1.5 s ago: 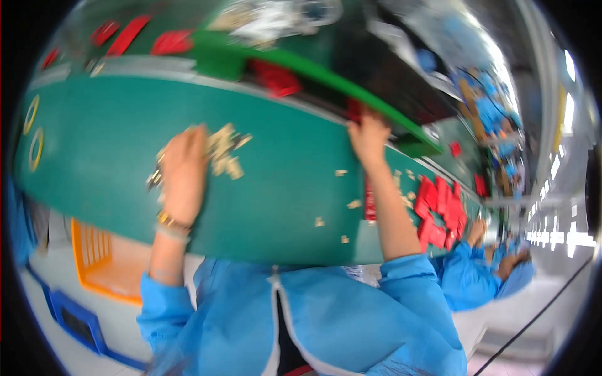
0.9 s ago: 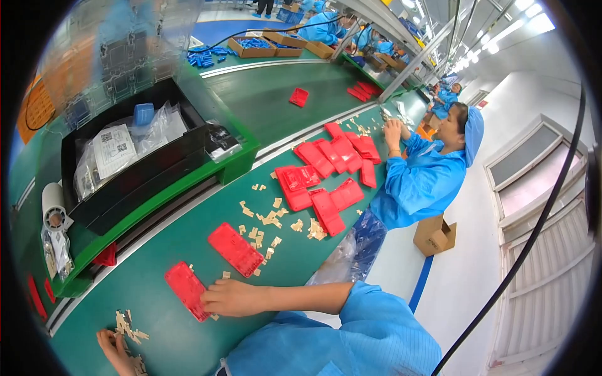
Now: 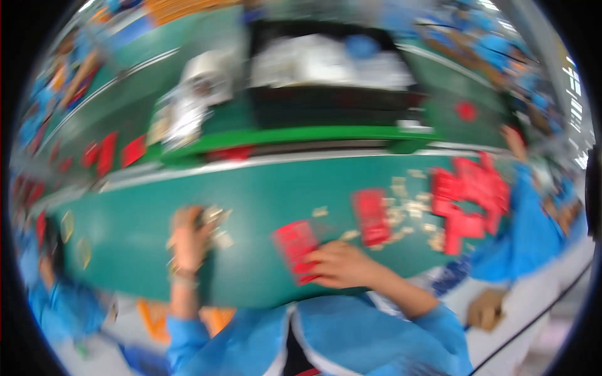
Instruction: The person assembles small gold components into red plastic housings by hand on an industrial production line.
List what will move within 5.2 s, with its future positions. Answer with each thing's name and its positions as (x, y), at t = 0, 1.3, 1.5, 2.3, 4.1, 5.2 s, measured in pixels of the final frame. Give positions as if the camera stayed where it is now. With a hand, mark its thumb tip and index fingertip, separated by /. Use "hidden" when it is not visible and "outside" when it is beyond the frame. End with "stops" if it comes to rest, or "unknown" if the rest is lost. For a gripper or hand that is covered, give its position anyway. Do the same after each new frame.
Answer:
red plastic housing: (298, 250) (282, 254) (282, 254) (286, 256) (282, 253) (275, 251)
red plastic housing: (372, 216) (466, 190) (422, 196) (406, 212) stops
left hand: (208, 225)/(200, 213) (191, 215)/(189, 214) (186, 216)/(187, 212) (286, 228)/(285, 230) (292, 257)/(293, 258) (267, 247)/(265, 224)
right hand: (317, 281)/(316, 272) (461, 197)/(468, 187) (408, 217)/(413, 204) (293, 236)/(293, 214) (305, 268)/(314, 258) (291, 241)/(296, 233)

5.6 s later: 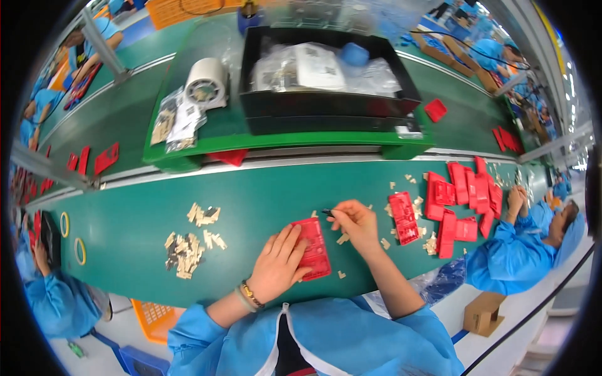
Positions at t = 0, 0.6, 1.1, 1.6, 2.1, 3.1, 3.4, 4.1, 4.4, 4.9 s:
red plastic housing: (311, 248) (309, 251) (310, 252) (309, 249) (310, 249) (302, 209) hidden hidden hidden hidden
red plastic housing: (228, 156) (228, 156) (228, 156) (228, 156) (228, 156) (228, 156) (222, 161) (244, 159) (257, 157) (98, 219)
small black adhesive strip: (328, 212) (304, 225) (302, 226) (308, 222) (306, 223) hidden hidden hidden hidden hidden
left hand: (307, 270)/(305, 241) (306, 262)/(302, 240) (306, 261)/(303, 239) (301, 257)/(302, 237) (304, 255)/(303, 237) (279, 222)/(278, 198) (224, 174)/(214, 151) (214, 172)/(219, 159) (217, 177)/(223, 166) (164, 245)/(159, 245)
right hand: (333, 212)/(332, 209) (310, 220)/(312, 221) (309, 224)/(312, 226) (320, 232)/(319, 214) (317, 235)/(315, 224) (315, 243)/(313, 236) (296, 168)/(297, 156) (487, 210)/(482, 212) (483, 202)/(478, 198) (426, 123)/(422, 118)

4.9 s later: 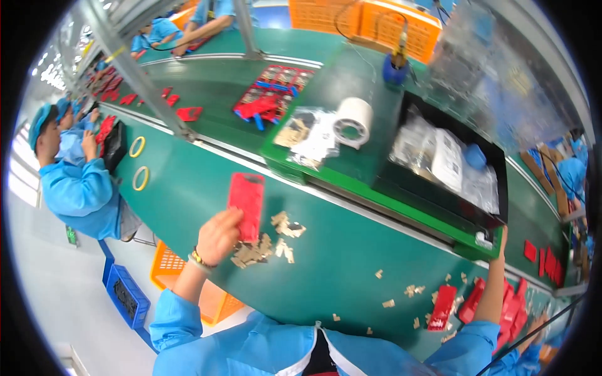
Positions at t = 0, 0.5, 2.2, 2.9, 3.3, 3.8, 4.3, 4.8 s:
red plastic housing: (245, 206) (195, 124) stops
red plastic housing: (483, 298) (483, 298) (483, 298) (483, 298) (485, 299) (483, 297) (360, 299) (358, 294)
left hand: (242, 229)/(239, 228) (214, 165)/(217, 147) (288, 242)/(289, 242) (253, 240)/(261, 231) (274, 225)/(277, 214) (270, 231)/(271, 225) (277, 225)/(279, 217) (281, 220)/(287, 207)
right hand: (499, 230)/(498, 224) (478, 256)/(485, 243) (502, 304)/(511, 298) (410, 307)/(431, 292) (479, 313)/(494, 299) (479, 310)/(491, 282) (361, 315)/(343, 305) (364, 307)/(345, 295)

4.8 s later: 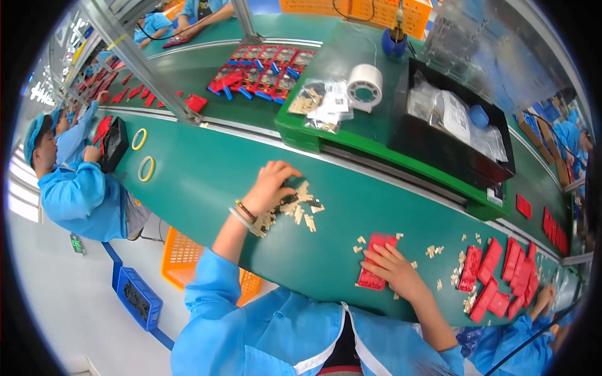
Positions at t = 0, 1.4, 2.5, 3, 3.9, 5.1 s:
red plastic housing: (377, 261) (398, 263) (392, 267) (391, 262) (378, 251) (380, 259)
left hand: (294, 192)/(300, 178) (383, 253)/(384, 252) (372, 260)/(378, 258) (377, 261)/(381, 259) (363, 244)/(369, 239) (355, 232)/(366, 214)
right hand: (385, 274)/(365, 263) (389, 254)/(391, 249) (379, 271)/(390, 266) (387, 267)/(395, 258) (489, 253)/(491, 252) (412, 239)/(418, 230)

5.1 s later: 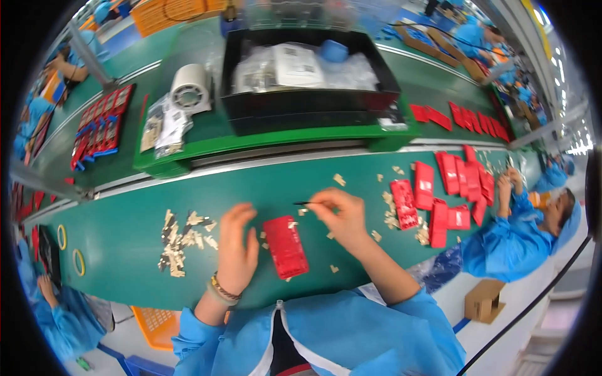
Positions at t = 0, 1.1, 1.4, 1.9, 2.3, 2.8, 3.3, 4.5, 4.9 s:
red plastic housing: (285, 246) (271, 248) (289, 238) (285, 243) (285, 243) (286, 249) (291, 243) hidden hidden
small black adhesive strip: (302, 203) (304, 207) (305, 205) (279, 220) (278, 221) hidden hidden hidden hidden
left hand: (247, 233)/(244, 212) (270, 268)/(272, 246) (293, 260)/(286, 233) (289, 256)/(280, 236) (287, 255)/(279, 235) (280, 245)/(278, 224) (288, 234)/(283, 217) (153, 254)/(147, 242) (145, 246)/(147, 240)
right hand: (309, 209)/(309, 198) (310, 209)/(310, 210) (309, 206)/(309, 205) (286, 217)/(288, 218) (283, 219)/(286, 218) (292, 238)/(290, 227) (303, 269)/(294, 263) (426, 145)/(425, 133) (417, 127)/(414, 115)

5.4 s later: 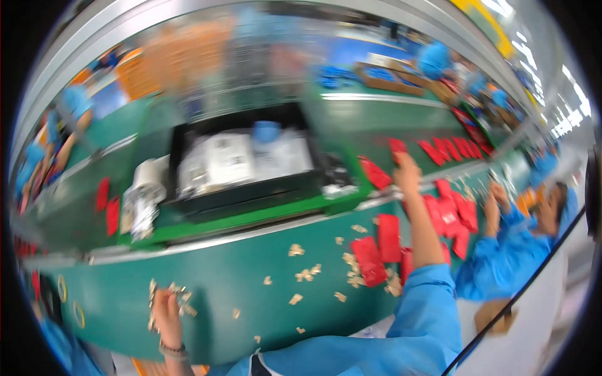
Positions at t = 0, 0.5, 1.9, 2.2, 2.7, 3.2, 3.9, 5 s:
red plastic housing: (399, 152) (382, 216) (257, 297) (258, 304) (258, 306) (268, 305) stops
small black adhesive strip: hidden (231, 289) (265, 320) (262, 310) (260, 296) (257, 283) stops
left hand: (172, 296)/(175, 297) (226, 295)/(228, 283) (262, 329)/(264, 322) (257, 312)/(256, 298) (239, 301)/(235, 280) (265, 315)/(259, 298) (264, 314)/(260, 298) (263, 309)/(257, 293)
right hand: (400, 168)/(398, 153) (375, 248)/(376, 251) (268, 327)/(274, 321) (278, 310)/(275, 300) (253, 296)/(250, 288) (260, 278)/(264, 277) (259, 283)/(256, 276) (265, 281)/(267, 281)

